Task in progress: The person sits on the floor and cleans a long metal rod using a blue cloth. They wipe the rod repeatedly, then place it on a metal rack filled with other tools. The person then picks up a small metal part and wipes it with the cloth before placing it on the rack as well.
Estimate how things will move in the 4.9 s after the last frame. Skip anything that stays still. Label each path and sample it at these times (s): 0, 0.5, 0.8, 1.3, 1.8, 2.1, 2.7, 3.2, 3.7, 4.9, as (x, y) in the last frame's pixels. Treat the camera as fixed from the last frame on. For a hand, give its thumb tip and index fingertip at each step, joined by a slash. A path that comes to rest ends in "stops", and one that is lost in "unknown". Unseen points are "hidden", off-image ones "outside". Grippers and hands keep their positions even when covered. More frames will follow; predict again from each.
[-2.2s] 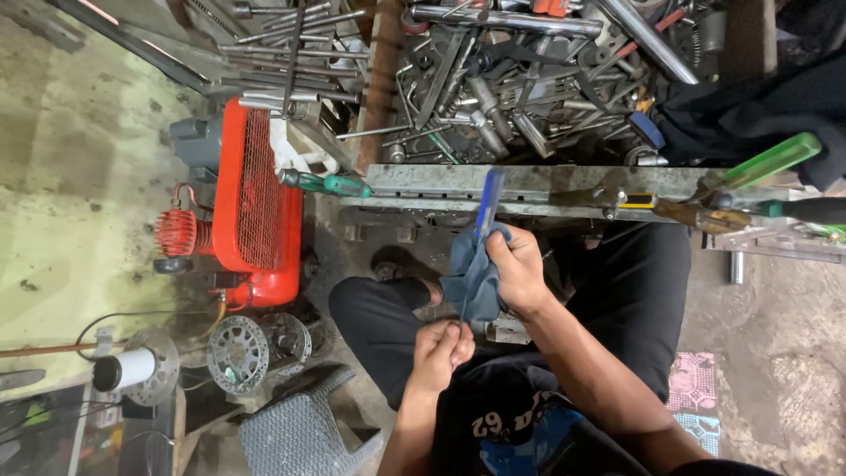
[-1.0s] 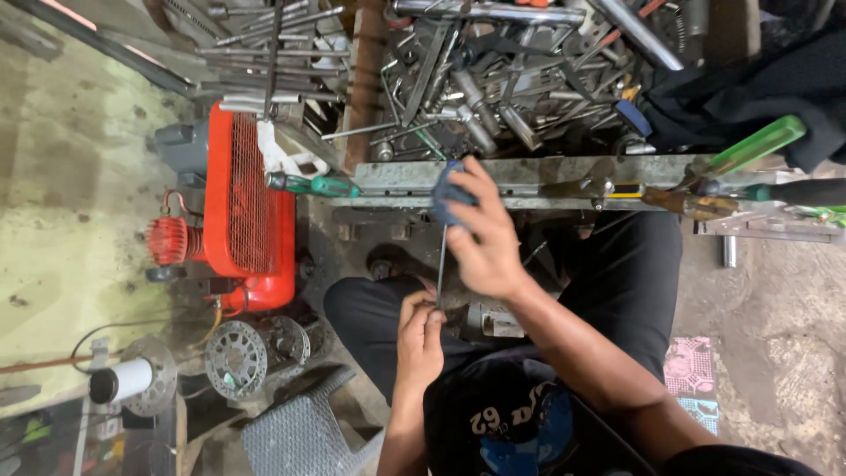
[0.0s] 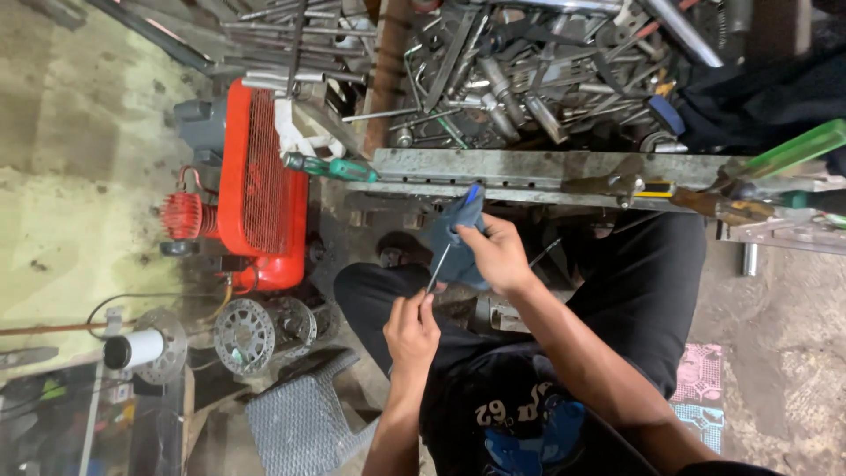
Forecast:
long blue-handled screwdriver: (440, 264) (450, 282) (439, 271) (456, 278) (432, 275) (440, 281) (443, 283) (441, 290) (451, 288) (434, 299)
blue cloth: (453, 243) (449, 261) (454, 244) (486, 216) (478, 238) (466, 249) (447, 270) (444, 260) (458, 256) (465, 244)
left hand: (427, 295)/(424, 292) (440, 308)/(449, 323) (438, 287)/(434, 292) (447, 300)/(451, 301) (416, 295)/(417, 294) (430, 303)/(431, 306) (441, 301)/(443, 321) (437, 310)/(448, 326) (444, 306)/(458, 321) (430, 310)/(428, 316)
right hand: (461, 227)/(453, 226) (462, 242)/(450, 240) (455, 234)/(450, 234) (500, 204)/(486, 197) (491, 214)/(473, 217) (497, 202)/(459, 215) (449, 255)/(434, 252) (444, 252)/(436, 251) (466, 240)/(445, 228) (433, 274)/(429, 243)

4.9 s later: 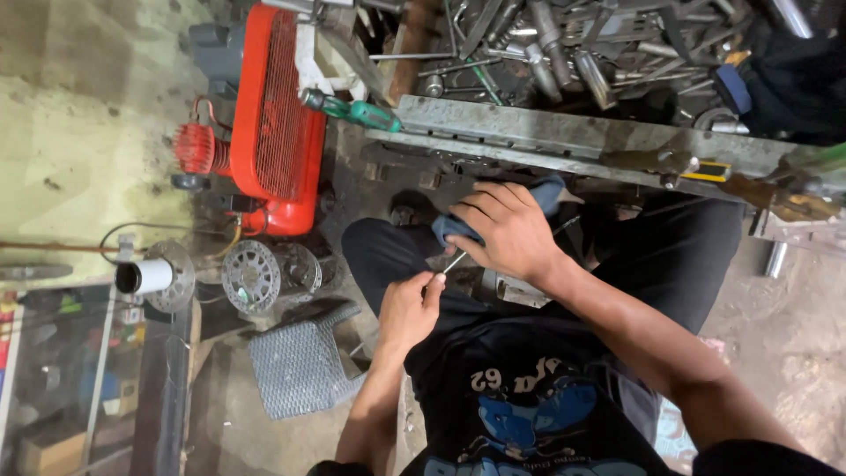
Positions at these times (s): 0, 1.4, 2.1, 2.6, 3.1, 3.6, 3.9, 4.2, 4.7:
long blue-handled screwdriver: (449, 266) (413, 264) (436, 263) (454, 260) (457, 258) (460, 261) (463, 257) stops
blue cloth: (492, 214) (536, 243) (518, 228) (501, 239) (497, 247) (520, 223) (515, 229) (535, 214) (545, 201)
left hand: (443, 276)/(439, 283) (399, 272)/(391, 270) (422, 280)/(422, 280) (446, 272)/(446, 274) (449, 272)/(452, 283) (455, 269)/(455, 276) (459, 264)/(460, 268) (460, 269)/(460, 278) (461, 269)/(459, 277)
right hand: (454, 240)/(456, 208) (536, 239)/(534, 230) (548, 200)/(547, 187) (530, 200)/(496, 210) (522, 205)/(491, 215) (547, 187)/(511, 199) (542, 191)/(507, 202) (551, 189)/(526, 188) (542, 199)/(545, 193)

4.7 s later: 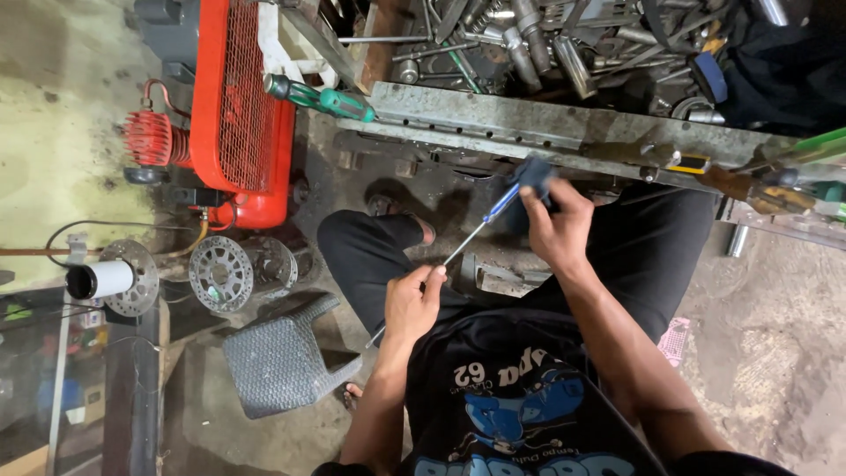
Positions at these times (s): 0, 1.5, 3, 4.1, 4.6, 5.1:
long blue-handled screwdriver: (449, 259) (448, 261) (454, 254) (457, 246) (457, 247) (468, 246)
blue cloth: (526, 192) (509, 204) (489, 246) (507, 272) (509, 277) (514, 270)
left hand: (443, 267)/(441, 275) (446, 263)/(440, 267) (449, 261)/(446, 261) (444, 256)/(445, 248) (445, 255)/(439, 256) (462, 260)/(462, 247)
right hand: (524, 189)/(526, 183) (507, 210)/(510, 193) (513, 207)/(485, 213) (518, 219)/(491, 230) (524, 222)/(497, 237) (533, 211)/(507, 231)

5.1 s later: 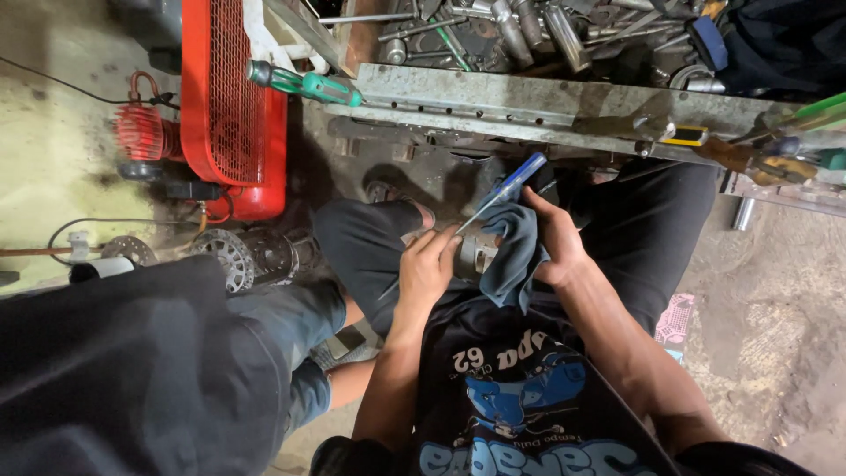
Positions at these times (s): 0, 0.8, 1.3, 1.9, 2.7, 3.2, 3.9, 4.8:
long blue-handled screwdriver: (463, 226) (426, 221) (426, 231) (443, 237) (431, 190) (450, 164) (463, 159) (482, 156)
blue cloth: (510, 249) (524, 219) (515, 218) (527, 226) (475, 240) (479, 241) (474, 245) (481, 238)
left hand: (457, 240)/(457, 227) (427, 224)/(425, 214) (437, 232)/(434, 229) (455, 237)/(448, 238) (452, 211)/(453, 203) (458, 195)/(451, 188) (461, 204)/(468, 189) (473, 203)/(478, 190)
right hand: (528, 188)/(502, 209) (545, 187)/(518, 188) (495, 228)/(475, 203) (503, 243)/(495, 224) (466, 237)/(458, 223) (490, 210)/(462, 210) (463, 234)/(452, 224) (475, 232)/(467, 221)

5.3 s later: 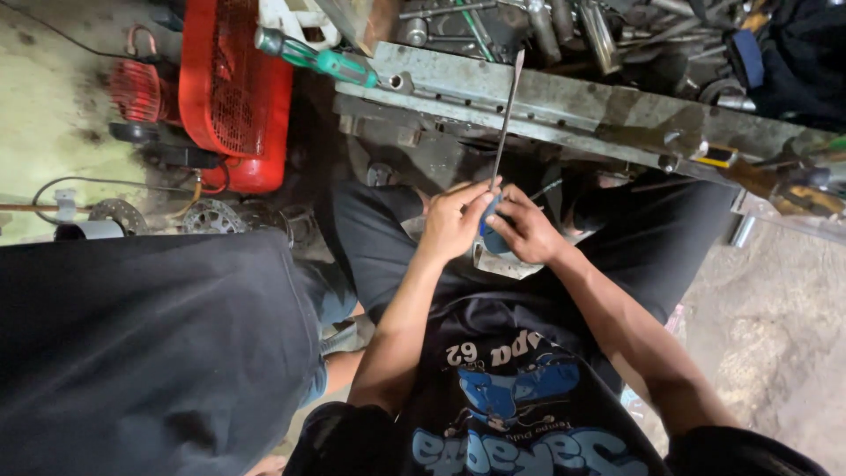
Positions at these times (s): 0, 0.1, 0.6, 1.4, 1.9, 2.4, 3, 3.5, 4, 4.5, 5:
long blue-handled screwdriver: (498, 159) (500, 159) (496, 152) (558, 137) (596, 142) (526, 203) (472, 214) (410, 235) (345, 285) (378, 248) (387, 232)
blue cloth: (494, 230) (495, 229) (490, 234) (492, 218) (503, 235) (551, 196) (565, 228) (440, 286) (386, 271) (458, 234) (417, 210)
left hand: (490, 195)/(491, 179) (491, 196)/(495, 185) (489, 199)/(497, 180) (479, 235)/(467, 219) (467, 242)/(466, 267) (409, 269)/(424, 281) (361, 279)/(375, 277) (333, 302)/(336, 296) (325, 299)/(314, 304) (356, 250)/(347, 255) (394, 219)/(381, 239)
right hand: (489, 223)/(485, 216) (490, 224)/(482, 214) (483, 229)/(476, 214) (494, 211)/(484, 209) (499, 229)/(497, 226) (564, 182)/(556, 180) (565, 219)/(578, 203) (439, 269)/(438, 265) (387, 281)/(383, 268) (484, 185)/(449, 192) (433, 257)/(417, 190)

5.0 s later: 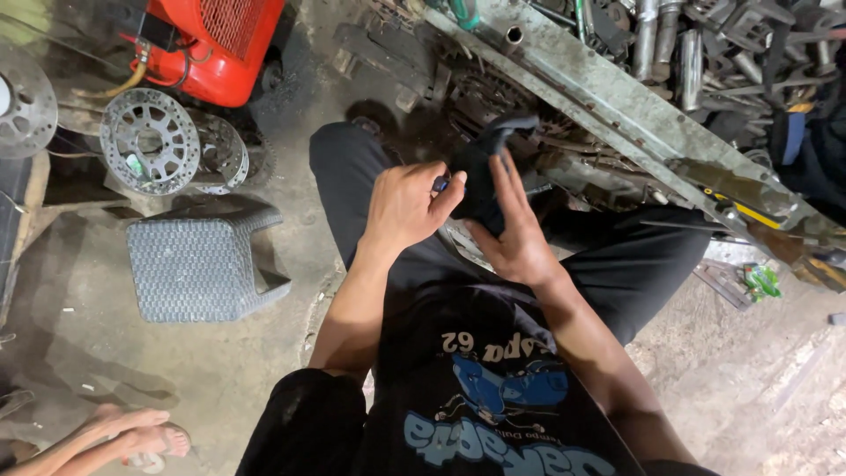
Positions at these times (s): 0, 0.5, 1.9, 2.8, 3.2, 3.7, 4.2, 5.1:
long blue-handled screwdriver: (447, 185) (494, 194) (474, 198) (481, 193) (463, 191) (476, 190) (476, 185) (483, 178)
blue cloth: (484, 172) (484, 220) (475, 227) (465, 232) (470, 210) (477, 202) (485, 222) (486, 214)
left hand: (464, 174)/(432, 190) (488, 197)/(485, 160) (480, 187)/(475, 163) (474, 186)/(475, 160) (454, 150)/(433, 148) (469, 162)/(447, 159) (437, 157)/(436, 140) (452, 138)/(442, 126)
right hand: (474, 226)/(501, 151) (490, 210)/(495, 180) (472, 252)/(475, 187) (468, 221)/(485, 208) (456, 211)/(481, 196) (470, 203)/(496, 186) (483, 216)/(496, 189) (490, 209)/(501, 183)

